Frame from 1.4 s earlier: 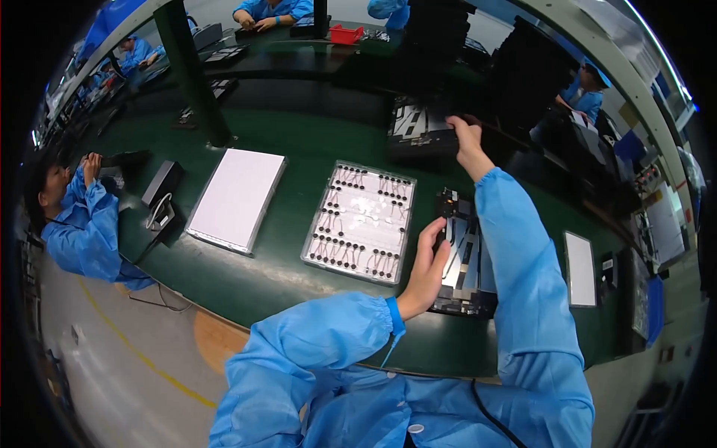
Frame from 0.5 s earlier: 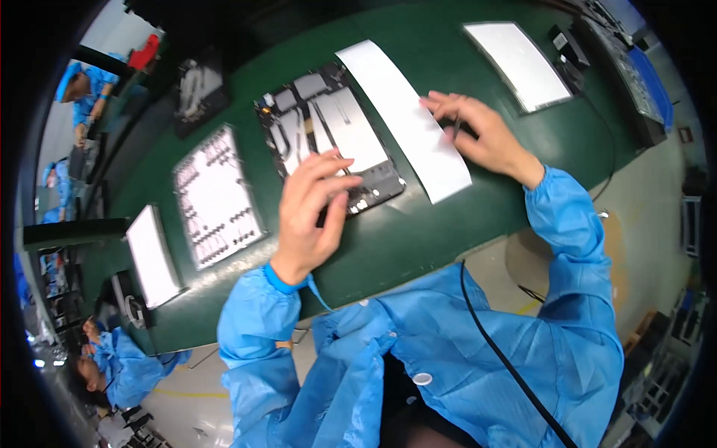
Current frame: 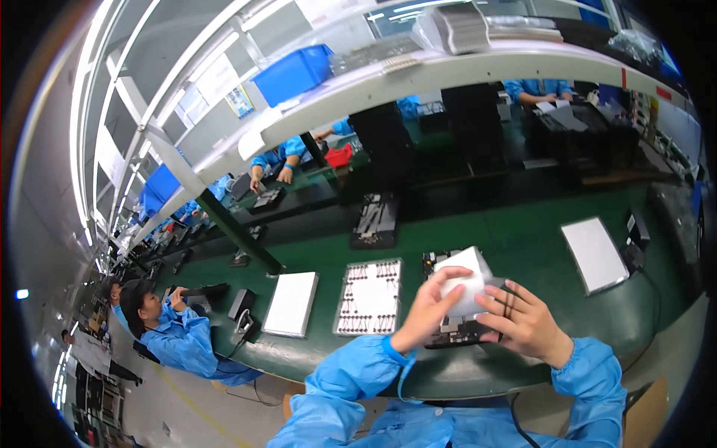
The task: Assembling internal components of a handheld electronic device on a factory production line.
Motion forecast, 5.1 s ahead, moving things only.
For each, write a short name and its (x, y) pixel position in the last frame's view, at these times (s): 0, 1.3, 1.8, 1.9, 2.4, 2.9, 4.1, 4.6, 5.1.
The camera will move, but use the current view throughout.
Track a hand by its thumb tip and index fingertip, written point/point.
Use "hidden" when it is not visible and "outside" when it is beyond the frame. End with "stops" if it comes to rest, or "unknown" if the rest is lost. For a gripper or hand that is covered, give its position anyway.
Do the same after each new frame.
sheet of grey adhesive strips: hidden (404, 27) (525, 271) (524, 281) (521, 349) (522, 338) (521, 283) (515, 286) (516, 289)
black tweezers: (507, 305) outside (544, 331) (547, 328) (557, 374) (554, 358) hidden (559, 285) (560, 289)
left hand: (463, 286)/(469, 272) (406, 89)/(409, 66) (501, 356)/(513, 342) (510, 355)/(519, 333) (507, 397)/(516, 375) (509, 381)/(511, 372) (520, 326)/(529, 301) (514, 321)/(523, 298) (514, 322)/(523, 299)
right hand: (494, 328)/(487, 319) (426, 5)/outside (530, 341)/(530, 329) (529, 348)/(532, 326) (531, 398)/(535, 378) (535, 378)/(538, 372) (562, 298)/(557, 281) (549, 290)/(547, 290) (551, 294)/(549, 293)

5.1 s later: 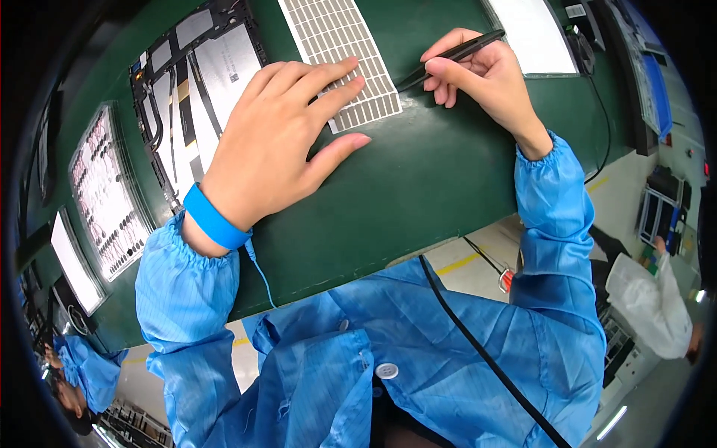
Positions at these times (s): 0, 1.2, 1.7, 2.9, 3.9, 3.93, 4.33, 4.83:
open tablet chassis: (196, 101) (233, 109) (233, 113) (205, 98) (230, 112) (229, 112) (229, 113) (220, 113)
sheet of grey adhesive strips: (339, 56) (327, 32) (327, 32) (344, 42) (329, 58) stops
black tweezers: (450, 58) outside outside (452, 90) outside outside outside hidden
left hand: (348, 134)/(361, 79) (166, 90)/(143, 52) (163, 89)/(149, 57) (350, 150)/(367, 109) (193, 48)/(192, 28) (193, 48)/(193, 28) (198, 51)/(206, 26) (185, 50)/(191, 20)
right hand: (429, 64)/(423, 62) (163, 9)/(178, 9) (172, 10)/(188, 9) (438, 88)/(432, 84) outside outside outside outside

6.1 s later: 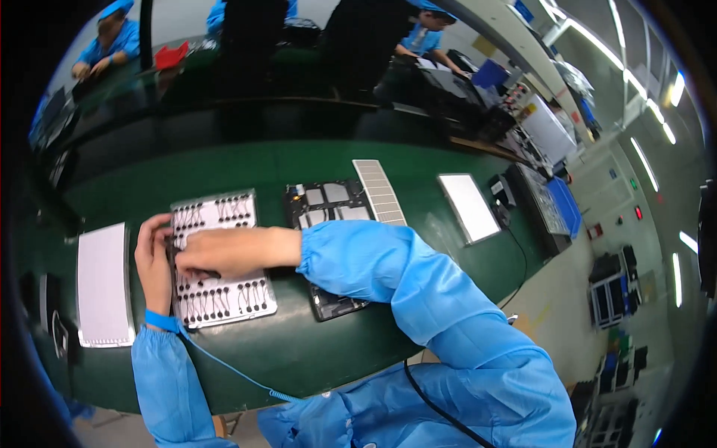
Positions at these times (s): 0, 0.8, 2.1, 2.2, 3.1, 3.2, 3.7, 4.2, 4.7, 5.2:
black tweezers: (193, 264) (204, 220) (226, 219) (225, 219) (231, 208) (231, 208) (328, 182) (374, 152) (373, 143) (347, 178)
small round wired component: hidden hidden (207, 240) (206, 243) (210, 224) (213, 223) (301, 192) (348, 167) (345, 156) (343, 192)
left hand: (161, 229)/(168, 216) (183, 236)/(188, 236) (200, 242)/(200, 236) (201, 244)/(200, 237) (196, 249)/(190, 245) (197, 246)/(190, 243) (212, 237)/(208, 231) (340, 171)/(339, 162) (348, 158)/(345, 150) (348, 200)/(343, 197)
right hand: (206, 274)/(197, 273) (205, 245)/(203, 237) (212, 239)/(214, 219) (211, 240)/(215, 218) (215, 223)/(224, 205) (217, 220)/(225, 203) (308, 193)/(321, 179) (354, 164)/(357, 155) (355, 153)/(355, 143) (343, 188)/(350, 175)

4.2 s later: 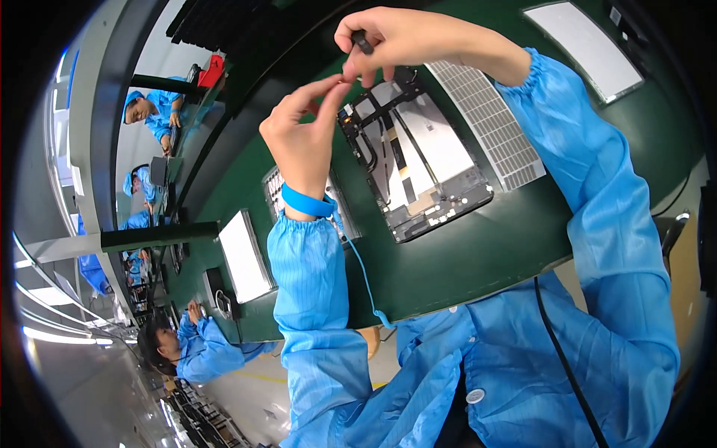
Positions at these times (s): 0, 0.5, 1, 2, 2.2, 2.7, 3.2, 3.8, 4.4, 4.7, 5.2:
open tablet chassis: (412, 153) (412, 153) (417, 158) (416, 161) (412, 163) (415, 151) (336, 101) (247, 127) stops
black tweezers: (363, 44) (369, 30) (402, 69) hidden hidden (442, 71) (386, 52) (339, 42) (426, 1) outside outside
small round wired component: (346, 80) (345, 66) (401, 88) hidden hidden hidden hidden hidden hidden hidden hidden
left hand: (340, 89)/(333, 82) (344, 69)/(337, 64) (404, 96)/(398, 96) (399, 98)/(390, 95) (395, 98)/(387, 96) (389, 135)/(361, 100) (372, 190)/(320, 165) (417, 190)/(404, 159) (264, 172)/(268, 156) (182, 101)/(183, 95) (146, 38)/(176, 33)
right hand: (346, 75)/(351, 59) (351, 57)/(356, 43) (401, 83)/(407, 63) (401, 95)/(397, 74) (397, 94)/(395, 72) (436, 102)/(433, 64) (388, 50)/(395, 32) (323, 52)/(327, 46) (400, 4)/(402, 7) outside outside

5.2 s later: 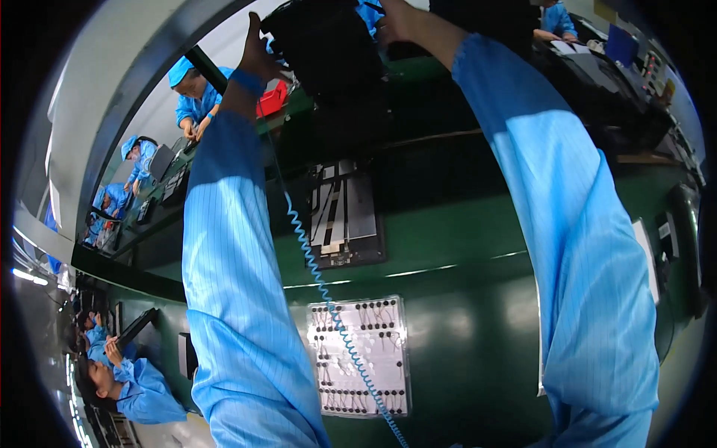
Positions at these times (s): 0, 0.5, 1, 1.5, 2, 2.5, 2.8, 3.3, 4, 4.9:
sheet of grey adhesive strips: (539, 325) (539, 325) (539, 325) (539, 325) (587, 320) (611, 338) stops
black tweezers: (373, 8) (429, 71) (507, 220) (537, 378) (581, 350) (568, 392) (558, 415) outside (556, 418) (587, 397)
stack of tablet chassis: (325, 45) (320, 37) (377, 89) (484, 363) (483, 352) (489, 330) (494, 399) (543, 411) (516, 397) (516, 397)
left hand: (261, 7)/(286, 27) (270, 8)/(291, 11) (292, 176)/(317, 143) (411, 409)/(421, 376) (425, 399)/(423, 362) outside/(457, 414) outside/(441, 428) (451, 412)/(456, 368) (453, 432)/(426, 401) (535, 417)/(558, 399)
right hand: outside/(367, 6) outside (487, 125)/(451, 100) (528, 407)/(527, 344) (565, 361)/(570, 348) (504, 252)/(495, 222) (568, 340)/(564, 321) (531, 444)/(542, 438) (531, 420)/(540, 415) (584, 388)/(588, 376)

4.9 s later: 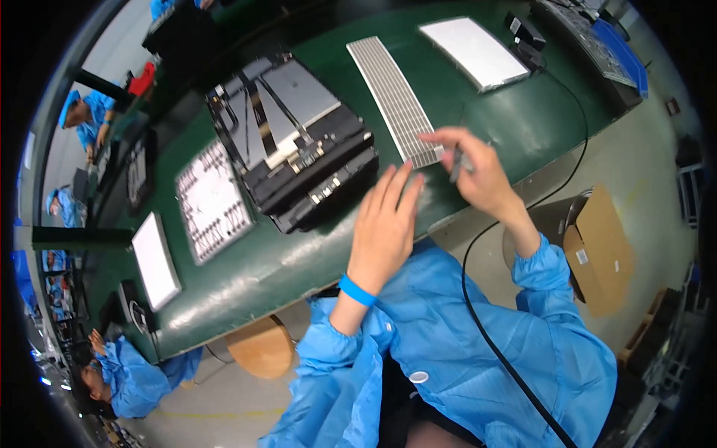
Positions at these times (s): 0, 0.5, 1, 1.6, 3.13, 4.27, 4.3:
sheet of grey adhesive strips: (394, 99) (399, 122) (396, 130) (383, 107) stops
black tweezers: (457, 162) (471, 125) (461, 150) (438, 62) (247, 55) stops
stack of tablet chassis: (291, 137) (291, 137) (291, 137) (291, 137) (300, 145) stops
small grey adhesive strip: hidden hidden (431, 175) (402, 82) (239, 95) stops
left hand: (410, 210)/(418, 176) (413, 204)/(408, 161) (418, 191)/(413, 156) (425, 203)/(415, 163) (221, 107)/(234, 99) (218, 107)/(225, 97) (219, 108)/(227, 98)
right hand: (445, 154)/(434, 134) (455, 126)/(447, 129) (446, 154)/(442, 155) (431, 53)/(415, 62) (234, 58)/(246, 65) stops

